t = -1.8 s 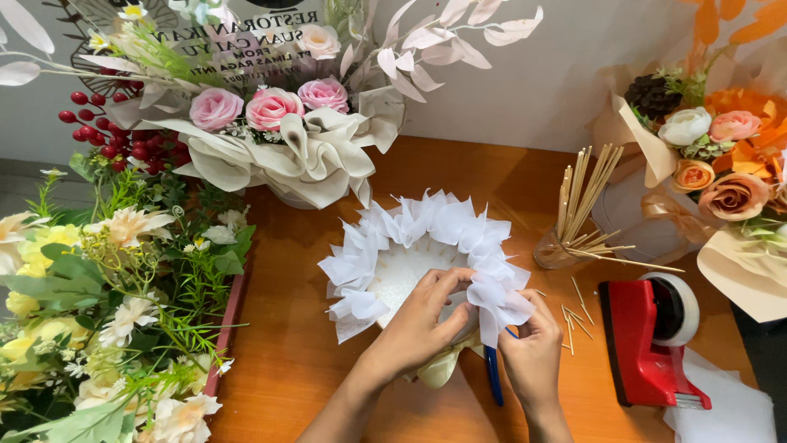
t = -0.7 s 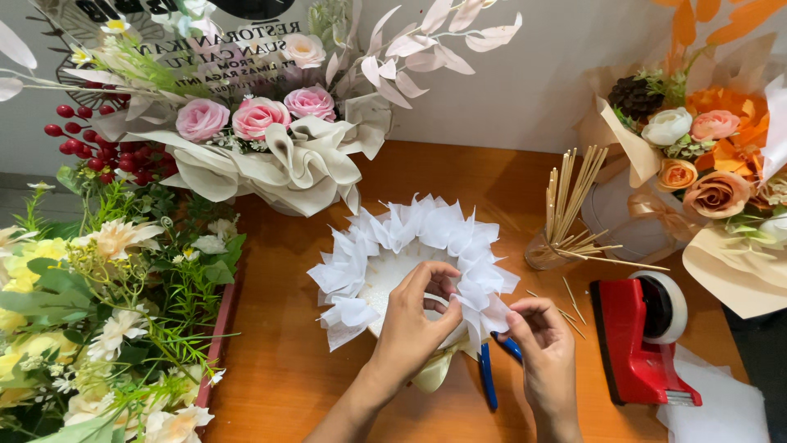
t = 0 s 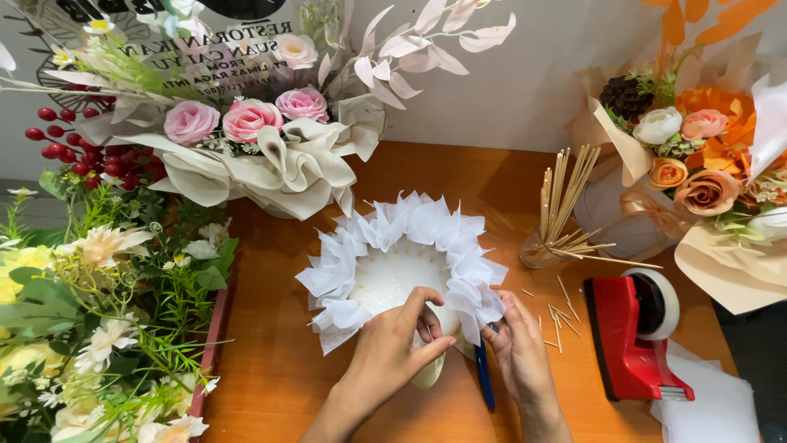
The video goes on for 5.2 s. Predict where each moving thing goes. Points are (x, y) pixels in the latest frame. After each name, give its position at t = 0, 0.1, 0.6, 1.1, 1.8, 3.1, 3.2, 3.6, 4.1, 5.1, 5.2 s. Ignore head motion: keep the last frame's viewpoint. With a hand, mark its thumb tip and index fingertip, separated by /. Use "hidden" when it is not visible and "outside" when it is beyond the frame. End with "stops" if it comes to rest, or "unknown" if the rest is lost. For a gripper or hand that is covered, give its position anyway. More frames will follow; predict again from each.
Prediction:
white tissue paper ruffle: (473, 303) (472, 300) (464, 282) stops
white tissue paper square: (711, 399) (711, 399) (711, 399) (711, 399) (711, 399) (764, 418) (688, 383) (492, 341) (480, 321) (473, 323) (468, 322)
left hand: (451, 342)/(438, 309) (450, 337)/(438, 304) (441, 325)/(433, 302) (430, 329)/(435, 325) (420, 321)/(426, 319) (436, 354)/(442, 340) (502, 422)/(512, 353) (474, 338)/(486, 309) (460, 334)/(464, 327) (427, 311)/(427, 326) (425, 308)/(418, 331)
right hand: (507, 300)/(486, 296) (505, 295)/(484, 292) (561, 326)/(557, 319) (706, 370)/(692, 368) (756, 391)/(740, 388) outside (702, 421)/(702, 383) (530, 359)/(528, 329) (512, 324)/(518, 300) (496, 311)/(493, 304) (494, 310)/(488, 307)

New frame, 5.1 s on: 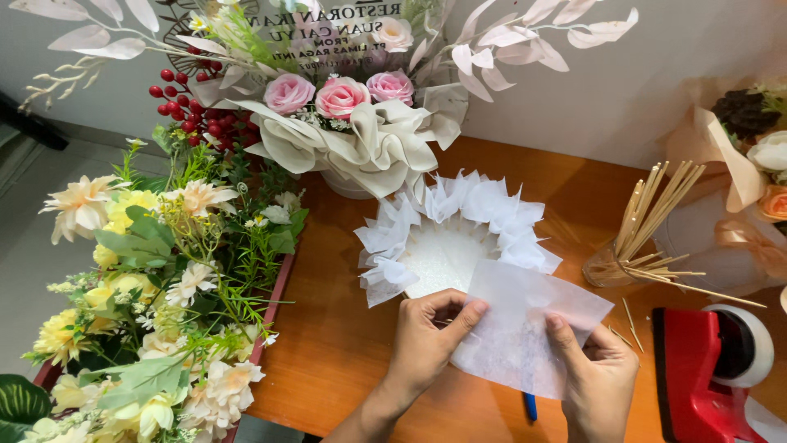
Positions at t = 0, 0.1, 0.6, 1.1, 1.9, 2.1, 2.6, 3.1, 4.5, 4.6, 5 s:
white tissue paper square: (529, 327) (524, 325) (508, 322) (514, 349) (501, 338) (487, 334) (484, 334) (474, 333) (489, 328) (491, 333) (500, 361)
left hand: (485, 306)/(481, 321) (483, 302)/(472, 324) (467, 294)/(468, 320) (468, 324)/(472, 322) (416, 319)/(503, 302) (447, 316)/(503, 308) (449, 317)/(500, 312) (438, 313)/(490, 311) (502, 355)/(505, 318) (519, 376)/(508, 330) (522, 383)/(523, 334)
right hand: (554, 320)/(550, 313) (552, 318)/(544, 315) (555, 324)/(540, 324) (566, 373)/(562, 360) (500, 378)/(508, 372) outside/(481, 343) (542, 363)/(559, 314) (553, 348)/(553, 324) (535, 360)/(540, 362) (529, 370)/(530, 367) (567, 409)/(618, 388)

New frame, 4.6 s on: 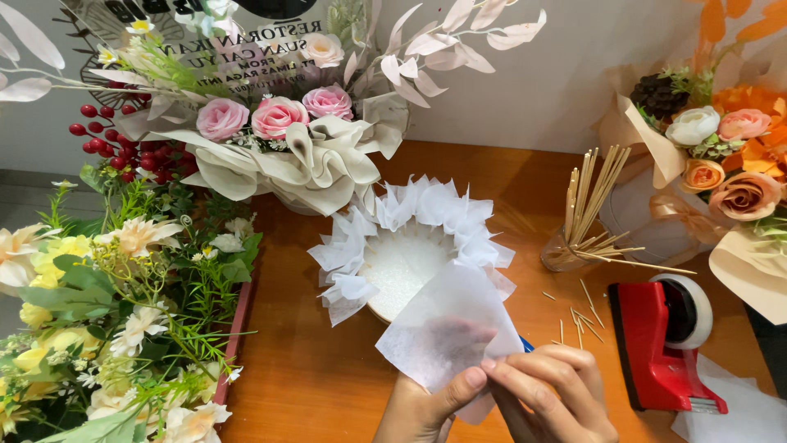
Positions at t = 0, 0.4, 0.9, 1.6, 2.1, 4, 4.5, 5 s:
white tissue paper square: (450, 335) (461, 362) (471, 369) (496, 384) (490, 343) (451, 319) (450, 334) (461, 345)
left hand: (479, 375)/(468, 328) (479, 382)/(481, 331) (462, 410)/(523, 340) (488, 405)/(491, 368) (477, 360)/(470, 315) unknown
right hand: (487, 368)/(487, 365) (529, 398)/(571, 371) (528, 386)/(549, 341) (543, 369)/(533, 322) (606, 386)/(577, 274) (480, 338)/(454, 319) (471, 345)/(449, 332) (470, 343)/(457, 332)

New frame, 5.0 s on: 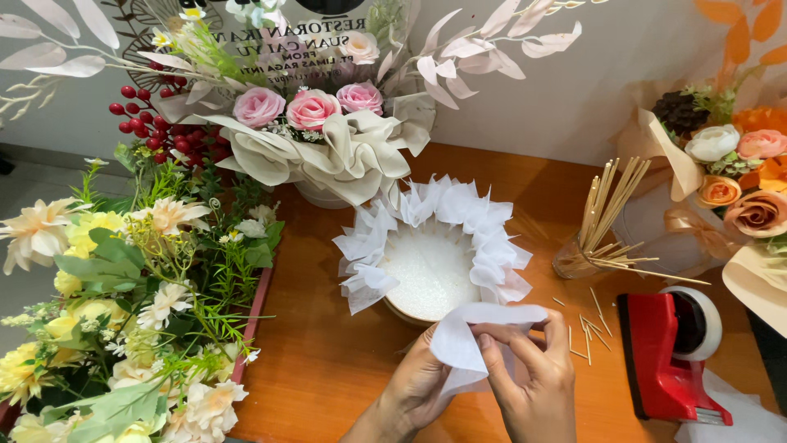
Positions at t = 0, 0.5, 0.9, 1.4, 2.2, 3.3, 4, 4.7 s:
white tissue paper square: (477, 341) (496, 315) (508, 306) (505, 294) (505, 285) (442, 268) (446, 264) (444, 253)
wooden skewer: hidden hidden hidden hidden hidden hidden (626, 263) (572, 309)
right hand: (486, 339)/(474, 328) (485, 358)/(513, 296) (481, 331)/(522, 298) (479, 305)/(511, 277) (476, 295)/(501, 255) (585, 287)/(583, 280) (598, 259)/(596, 253) (613, 288)/(635, 282)

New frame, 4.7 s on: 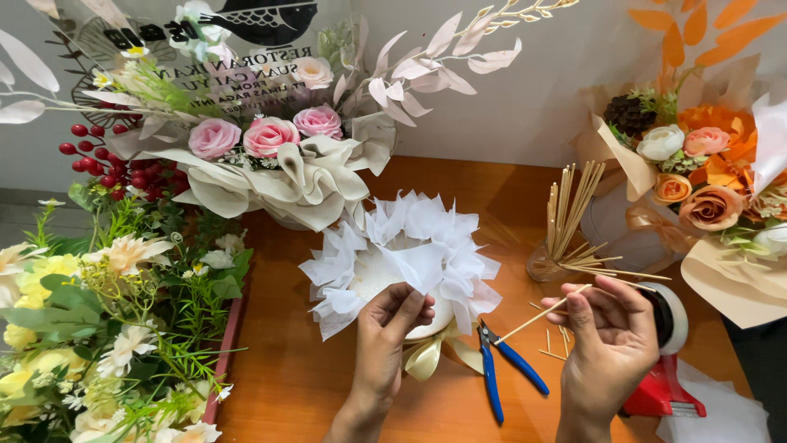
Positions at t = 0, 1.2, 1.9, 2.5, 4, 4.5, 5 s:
white tissue paper square: (416, 267) (418, 261) (428, 274) (425, 270) (467, 303) (481, 300) (453, 295)
wooden skewer: (542, 314) (454, 316) (452, 328) (435, 327) hidden (444, 363) (435, 357)
left hand: (419, 294)/(421, 299) (428, 294)/(427, 300) (437, 304)/(442, 303) (424, 304)/(419, 315) (455, 322)/(456, 324) (455, 326)/(461, 324) (438, 315)/(444, 312)
right hand: (579, 291)/(600, 283) (464, 337)/(475, 335) (450, 347)/(452, 338) (431, 347)/(439, 332) (443, 361)/(500, 304) (452, 310)/(487, 228) (453, 277)/(459, 228)

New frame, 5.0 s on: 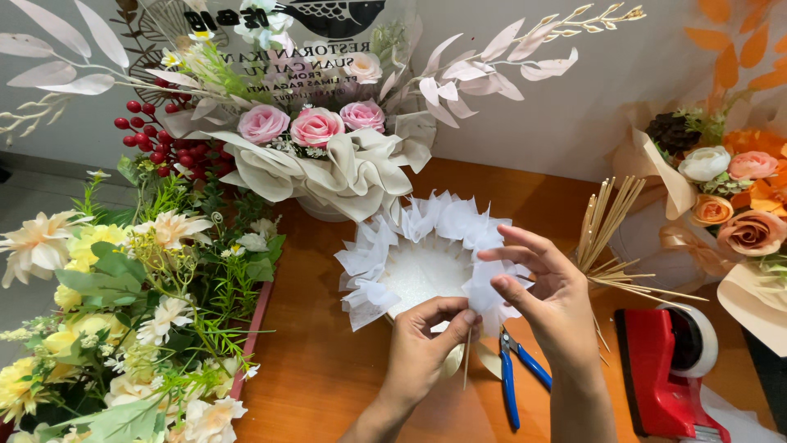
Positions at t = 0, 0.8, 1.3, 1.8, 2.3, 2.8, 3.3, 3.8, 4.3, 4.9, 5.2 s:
white tissue paper square: (489, 295) (452, 278) (619, 358) (650, 364) (654, 359) (657, 360) (645, 339) (644, 351) (627, 351) (621, 335) (622, 335)
wooden skewer: (467, 354) (469, 341) (634, 441) (655, 434) (659, 431) (643, 436) (615, 426) (585, 432) (557, 429) (561, 413) hidden
piece of clear tape: hidden hidden hidden (716, 406) outside outside outside (617, 393) (590, 383) (590, 371) hidden
left hand: (474, 313)/(478, 311) (460, 301)/(469, 305) (628, 390)/(648, 385) (654, 392)/(666, 384) (658, 391)/(672, 386) (648, 391)/(653, 389) (627, 373)/(611, 363) (599, 378)/(611, 367) (584, 379)/(597, 372) (583, 376)/(599, 362) (580, 374)/(602, 363)
right hand: (495, 277)/(502, 229) (654, 367)/(657, 359) (713, 394)/(701, 393) (726, 413)/(721, 411) outside outside outside (626, 415)/(623, 411) (605, 402)/(603, 391) (598, 386)/(602, 388) (590, 372)/(593, 385)

